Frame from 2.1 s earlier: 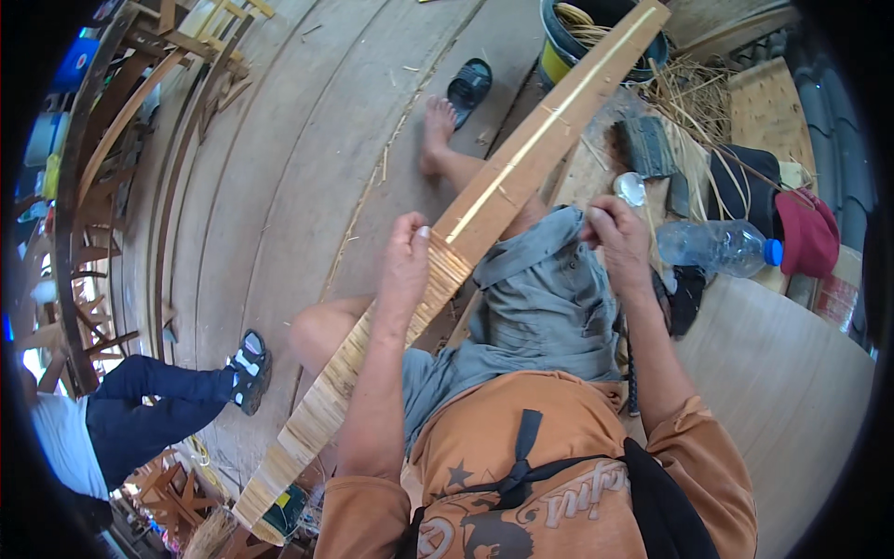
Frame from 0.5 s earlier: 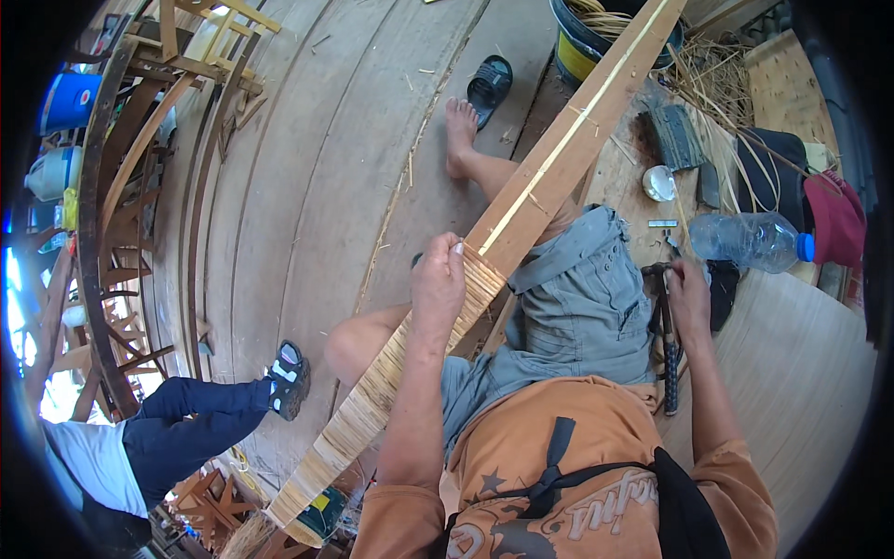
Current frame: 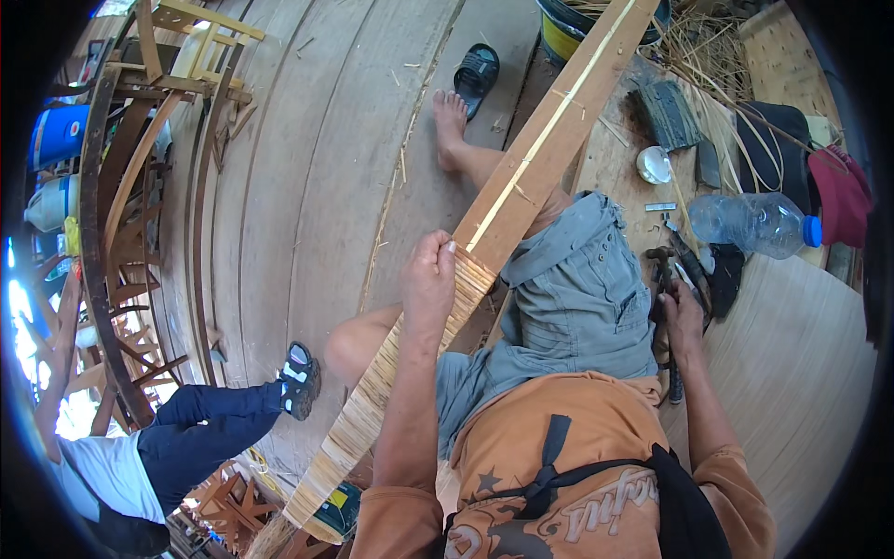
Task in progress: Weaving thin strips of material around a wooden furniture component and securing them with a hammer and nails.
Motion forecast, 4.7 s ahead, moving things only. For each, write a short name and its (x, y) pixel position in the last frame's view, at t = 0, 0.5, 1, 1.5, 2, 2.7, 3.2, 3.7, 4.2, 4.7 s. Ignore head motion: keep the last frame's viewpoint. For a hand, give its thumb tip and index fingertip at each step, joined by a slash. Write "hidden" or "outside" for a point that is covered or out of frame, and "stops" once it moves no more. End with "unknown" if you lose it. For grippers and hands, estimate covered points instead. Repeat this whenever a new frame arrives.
hammer: (669, 316) (562, 291) (503, 279) (494, 274) (505, 276) (542, 271) (552, 276) (539, 243) stops
short end of wrapping strip: (472, 259) (475, 255) hidden hidden hidden hidden (478, 256) (476, 251) (462, 242) (458, 240)
right hand: (665, 298)/(671, 282) (591, 331)/(589, 306) (557, 319)/(547, 303) (543, 312)/(552, 296) (547, 308)/(556, 298) (565, 305)/(575, 301) (567, 317)/(578, 303) (544, 311)/(527, 267) (511, 290)/(483, 250) (506, 285)/(479, 245)

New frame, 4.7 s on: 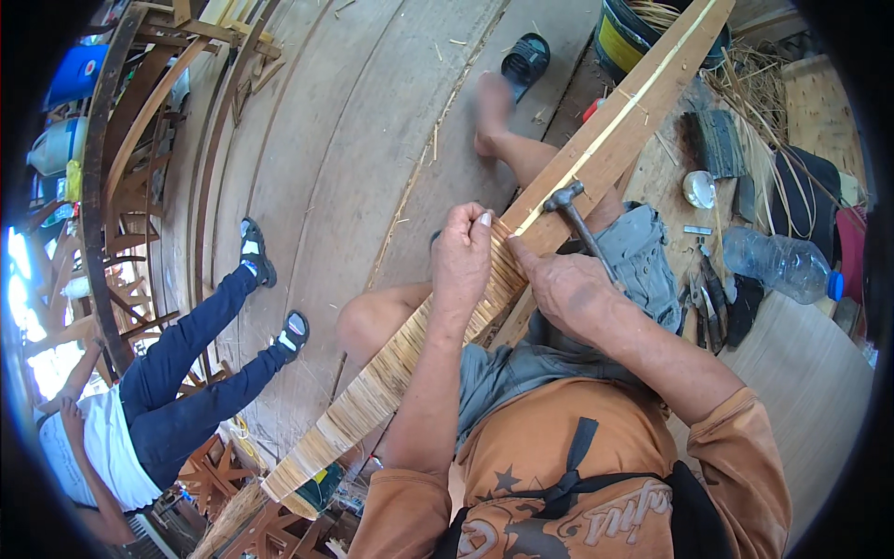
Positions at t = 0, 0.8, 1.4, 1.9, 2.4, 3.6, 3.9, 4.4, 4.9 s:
long wooden furniture piece partly wrapped in strips: (507, 243) (501, 243) (501, 243) (506, 243) (508, 242) (502, 268) (517, 295) (513, 258) (525, 258)
hammer: (592, 249) (592, 249) (592, 249) (592, 249) (592, 249) (595, 252) (632, 253) (590, 273) (576, 291)
short end of wrapping strip: (501, 229) (478, 207) (479, 204) (500, 230) (502, 231) hidden hidden (475, 207) (481, 207)
left hand: (484, 217)/(481, 215) (457, 227)/(458, 212) (476, 227)/(474, 220) (489, 225)/(487, 219) (490, 226)/(487, 217) (495, 234)/(492, 223) (528, 235)/(526, 227) (507, 234)/(505, 224) (510, 238)/(508, 226)
right hand: (547, 284)/(523, 238) (539, 282)/(522, 239) (537, 283)/(520, 239) (536, 282)/(519, 241) (534, 286)/(516, 238) (607, 298)/(614, 275) (644, 277)/(642, 267) (601, 303)/(599, 310) (594, 310)/(600, 311)

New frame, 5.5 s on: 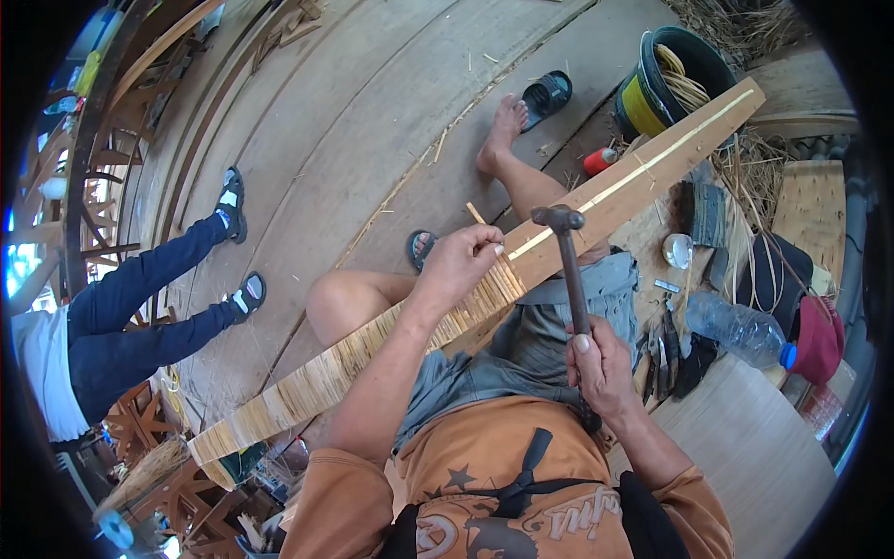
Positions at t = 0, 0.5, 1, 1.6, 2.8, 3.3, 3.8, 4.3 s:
long wooden furniture piece partly wrapped in strips: (503, 273) (497, 274) (501, 262) (500, 265) (501, 252) (501, 257) (501, 254) (500, 265)
hammer: (577, 302) (551, 312) (528, 201) (532, 189) (561, 297) (565, 294) (543, 296) (565, 298)
short end of wrapping strip: (478, 217) (476, 218) (482, 209) (480, 201) (478, 195) (472, 194) (473, 194) (474, 202)
left hand: (494, 251)/(495, 247) (494, 247)/(495, 239) (487, 246)/(495, 235) (492, 211)/(482, 227) stops
right hand: (573, 333)/(568, 336) (558, 333)/(563, 339) (525, 247)/(547, 242) (528, 237)/(547, 224) (564, 321)/(569, 329) (557, 324)/(563, 324) (557, 320)/(563, 321) (559, 310)/(566, 319)

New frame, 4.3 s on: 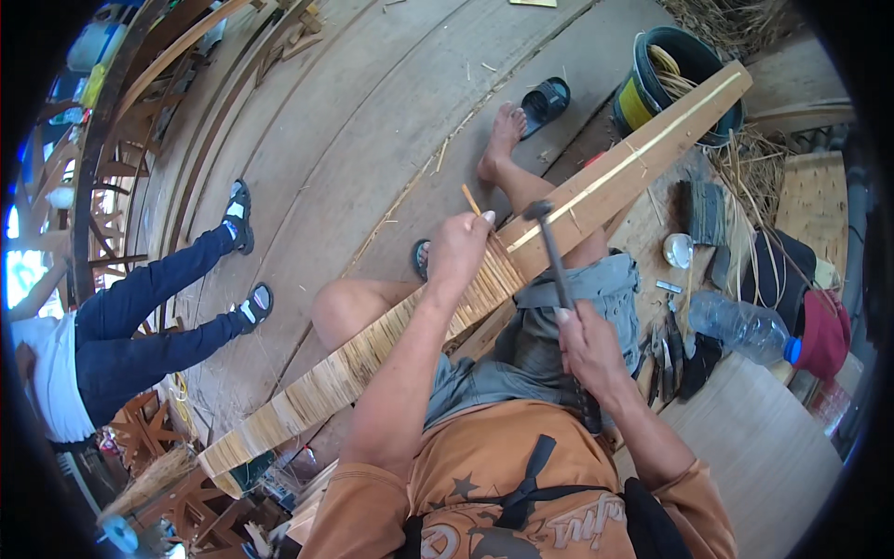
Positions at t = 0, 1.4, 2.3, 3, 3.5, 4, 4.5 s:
long wooden furniture piece partly wrapped in strips: (500, 263) (518, 236) (656, 87) stops
hammer: (564, 293) (631, 295) (687, 123) (676, 105) (678, 100) stops
short end of wrapping strip: (472, 201) (492, 183) (629, 50) stops
left hand: (488, 212)/(483, 230) (509, 186)/(497, 211) (643, 60)/(636, 70) stops
right hand: (558, 306)/(566, 314) (611, 321)/(613, 303) (673, 138)/(671, 141) (670, 112)/(667, 123) (672, 107)/(673, 116) stops

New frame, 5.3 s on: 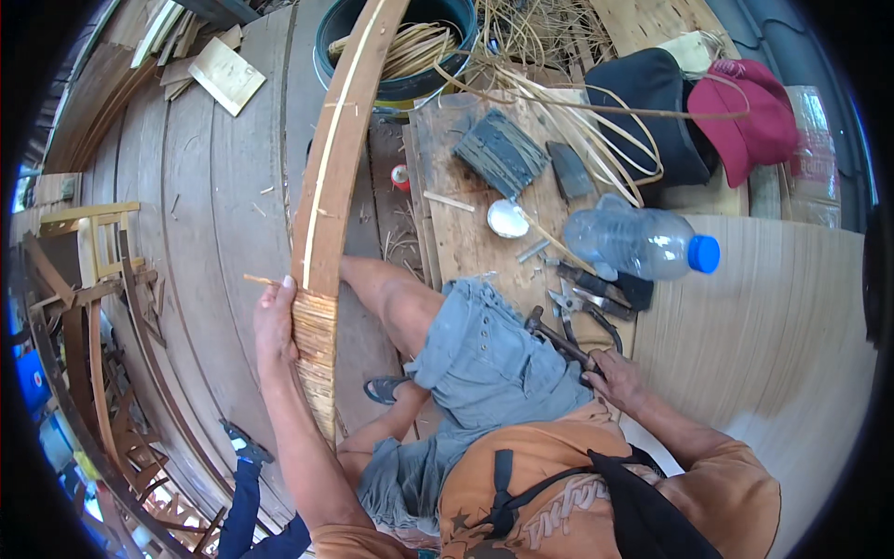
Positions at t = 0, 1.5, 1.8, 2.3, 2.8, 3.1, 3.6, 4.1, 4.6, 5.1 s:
long wooden furniture piece partly wrapped in strips: (316, 302) (355, 416) (354, 419) (350, 437) (343, 454) (353, 438) (352, 437) (352, 430) (347, 436) (347, 436)
hammer: (570, 349) (584, 411) stops
black-handled shears: (584, 313) (592, 313) (569, 398) (421, 441) (386, 444) (413, 423) (582, 372) (581, 348) stops
short end of wrapping strip: (261, 281) (309, 375) (312, 380) (318, 394) (317, 412) hidden hidden hidden hidden hidden
left hand: (287, 278)/(294, 286) (317, 392)/(330, 390) (312, 393)/(326, 389) (312, 394)/(321, 399) (304, 408)/(317, 413) (285, 421)/(278, 415) (318, 403)/(318, 391) (340, 413)/(327, 402) (415, 368)/(406, 352) (430, 361)/(430, 348)
right hand: (587, 378)/(591, 359) (592, 310)/(599, 297) (567, 390)/(550, 368) (383, 413)/(413, 443) (354, 417)/(379, 447) (377, 423)/(406, 427) (546, 350)/(549, 324) (478, 87)/(485, 82) (547, 273)/(562, 224) (643, 176)/(635, 179)

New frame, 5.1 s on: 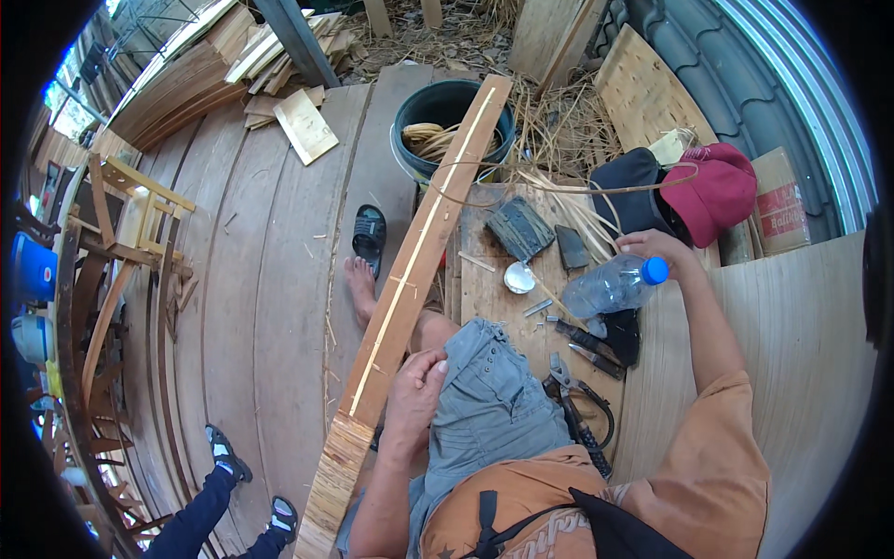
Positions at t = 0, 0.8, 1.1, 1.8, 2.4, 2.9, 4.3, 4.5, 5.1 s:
long wooden furniture piece partly wrapped in strips: (352, 425) (352, 425) (352, 425) (352, 425) (352, 425) (352, 425) (347, 418) (359, 413) (364, 411)
long pale weaving strip: (594, 224) (583, 276) (404, 424) (350, 319) (329, 287) (318, 323) (255, 356) (248, 355) (244, 362)
left hand: (442, 366)/(444, 358) outside/(440, 524) (380, 416)/(407, 409) (224, 473)/(226, 478) (292, 345)/(296, 345) (279, 371)/(289, 372) (318, 408)/(320, 407) (341, 399)/(339, 398) (356, 397)/(352, 402)
right hand: (626, 247)/(620, 252) (700, 319)/(687, 304) (414, 501)/(410, 502) (484, 193)/(482, 185) (311, 310)/(308, 307) (366, 248)/(362, 243) (415, 386)/(412, 390) (476, 346)/(470, 348) (384, 395)/(388, 401)

